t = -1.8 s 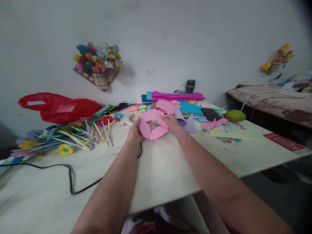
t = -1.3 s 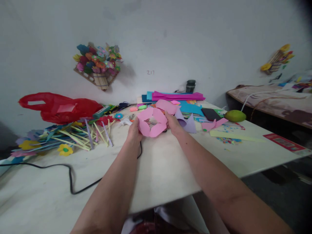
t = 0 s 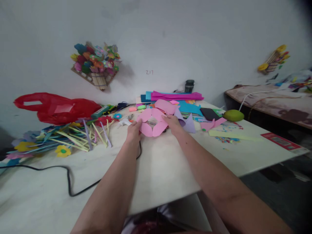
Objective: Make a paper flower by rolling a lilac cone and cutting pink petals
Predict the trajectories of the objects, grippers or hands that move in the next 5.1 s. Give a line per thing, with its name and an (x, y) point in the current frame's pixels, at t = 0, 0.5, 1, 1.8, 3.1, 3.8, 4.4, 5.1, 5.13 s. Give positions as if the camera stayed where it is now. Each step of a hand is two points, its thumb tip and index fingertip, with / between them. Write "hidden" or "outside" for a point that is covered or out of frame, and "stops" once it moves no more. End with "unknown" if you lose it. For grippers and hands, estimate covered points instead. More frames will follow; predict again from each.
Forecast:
lilac paper cone: (179, 117) (176, 117) (199, 118) (190, 118) stops
left hand: (142, 119)/(142, 119) (144, 119)/(144, 120) (144, 119)/(144, 120) (144, 119)/(145, 119) (144, 119)/(143, 121) (145, 120)/(144, 124) (149, 123)/(146, 126) stops
right hand: (160, 115)/(160, 118) (179, 107)/(178, 114) (177, 108)/(177, 112) (165, 111)/(166, 116) (163, 121)/(165, 120) (162, 119)/(167, 120) (164, 118)/(165, 119) (158, 116)/(161, 121) (158, 115)/(160, 120)

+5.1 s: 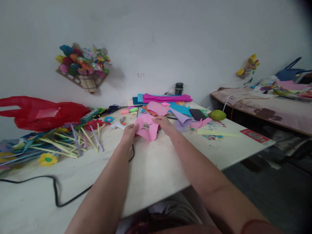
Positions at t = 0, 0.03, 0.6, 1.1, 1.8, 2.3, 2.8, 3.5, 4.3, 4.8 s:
left hand: (142, 123)/(140, 127) (141, 123)/(140, 127) (141, 123)/(140, 125) (135, 117)/(141, 123) (141, 124)/(137, 120) (145, 127)/(143, 121) (142, 125)/(140, 121) (141, 124)/(139, 120) (142, 122)/(139, 126) (145, 122)/(140, 128)
right hand: (150, 118)/(153, 122) (150, 117)/(152, 122) (145, 127)/(146, 121) (144, 129)/(144, 121) (144, 130)/(142, 124) (145, 126)/(144, 122) (144, 127)/(144, 119) (144, 122)/(146, 125) (143, 123)/(149, 127) (145, 122)/(150, 126)

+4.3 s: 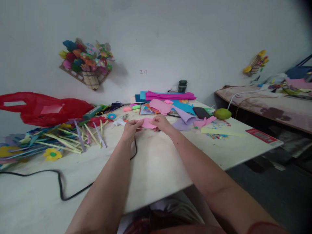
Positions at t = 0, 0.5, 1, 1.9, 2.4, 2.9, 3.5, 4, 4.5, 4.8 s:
pink paper petal ring: (148, 124) (149, 123) (149, 118) (155, 118) (147, 116) (152, 116) (152, 116) (162, 117) (154, 115) (154, 114)
folded lilac paper: (181, 125) (181, 125) (181, 125) (181, 125) (181, 125) (171, 124) (175, 116) (165, 105) (153, 105) (154, 105)
left hand: (145, 119)/(142, 123) (147, 119)/(143, 125) (141, 115)/(142, 121) (148, 113)/(147, 118) (145, 115)/(144, 117) (150, 116)/(150, 116) (151, 115)/(150, 117) (162, 115)/(160, 119) (155, 112)/(152, 117) (154, 111)/(152, 116)
right hand: (146, 121)/(152, 124) (148, 120)/(152, 123) (154, 115)/(155, 118) (161, 120)/(159, 117) (166, 119)/(162, 117) (177, 127)/(173, 125) (170, 111)/(170, 112) (167, 98)/(166, 100) (176, 108)/(169, 103) (189, 120)/(182, 113)

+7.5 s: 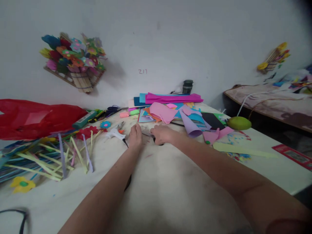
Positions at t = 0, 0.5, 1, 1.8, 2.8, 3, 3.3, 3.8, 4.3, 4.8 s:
black-handled scissors: (152, 136) (170, 125) (153, 127) (140, 130) (140, 132) (140, 131) (140, 131) (139, 133) (133, 131) (136, 129)
pink paper sheet: (163, 112) (163, 112) (163, 112) (163, 112) (163, 112) (163, 112) (160, 112) (153, 117) (157, 123) (156, 124)
left hand: (140, 123)/(140, 126) (150, 123)/(148, 125) (148, 116)/(153, 121) (140, 124)/(142, 124) (140, 126)/(142, 126) (141, 127)/(142, 127) (141, 126)/(143, 127) (141, 126)/(142, 127) (137, 125)/(134, 125) (142, 124)/(139, 121)
right hand: (157, 142)/(153, 135) (170, 128)/(159, 119) (156, 131)/(149, 123) (142, 160)/(141, 148) (164, 133)/(167, 133) (165, 126)/(167, 121) (168, 124)/(167, 123) (167, 118)/(167, 122) (176, 120)/(174, 119) (171, 124)/(168, 116)

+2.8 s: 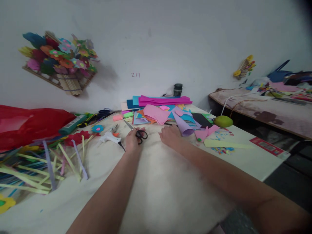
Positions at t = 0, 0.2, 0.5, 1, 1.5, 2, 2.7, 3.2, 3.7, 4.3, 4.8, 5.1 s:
black-handled scissors: (137, 133) (137, 133) (137, 132) (136, 134) (130, 133) (133, 130) (135, 135) (135, 135) (134, 135) (133, 132) (131, 139) (132, 141)
pink paper sheet: (156, 114) (156, 114) (156, 114) (150, 118) (153, 124) (153, 125) (150, 127) (150, 126) (150, 125) (145, 111) (147, 123) (148, 128)
left hand: (137, 128)/(139, 128) (138, 128)/(139, 128) (137, 128)/(139, 128) (138, 128)/(138, 129) (133, 127)/(130, 127) (138, 125)/(136, 123) (140, 131)/(139, 130) (138, 131)/(139, 130) (139, 130)/(139, 129) (133, 122)/(135, 125) (119, 121)/(135, 125) (128, 122)/(136, 129)
right hand: (160, 133)/(163, 133) (160, 126)/(162, 122) (163, 125)/(162, 124) (163, 119)/(162, 123) (170, 120)/(168, 119) (166, 124)/(163, 117) (157, 130)/(157, 132) (160, 133)/(161, 135) (157, 127)/(157, 130) (154, 114)/(155, 115) (161, 126)/(152, 124) (162, 125)/(156, 125)

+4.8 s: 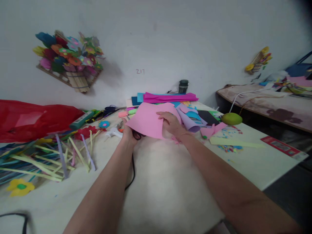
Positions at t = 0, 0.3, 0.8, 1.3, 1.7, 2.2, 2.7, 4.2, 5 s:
black-handled scissors: (136, 134) (137, 136) (138, 134) (126, 121) (142, 124) (142, 124) (154, 119) (169, 122) (206, 119)
pink paper sheet: (151, 120) (153, 124) (156, 127) (155, 128) (163, 126) (165, 129) (161, 130) (148, 129) (149, 130)
left hand: (124, 116)/(139, 121) (132, 118)/(140, 125) (145, 128)/(144, 130) (135, 118)/(132, 121) (140, 114)/(146, 117) (135, 114)/(149, 115) (154, 132)/(157, 129) (167, 136)/(168, 141) (165, 131)/(165, 138)
right hand: (165, 122)/(157, 120) (166, 121)/(160, 121) (164, 121)/(160, 118) (160, 134)/(159, 133) (152, 123)/(151, 126) (147, 132)/(143, 124) (158, 121)/(155, 115) (167, 126)/(169, 126) (202, 118)/(196, 121)

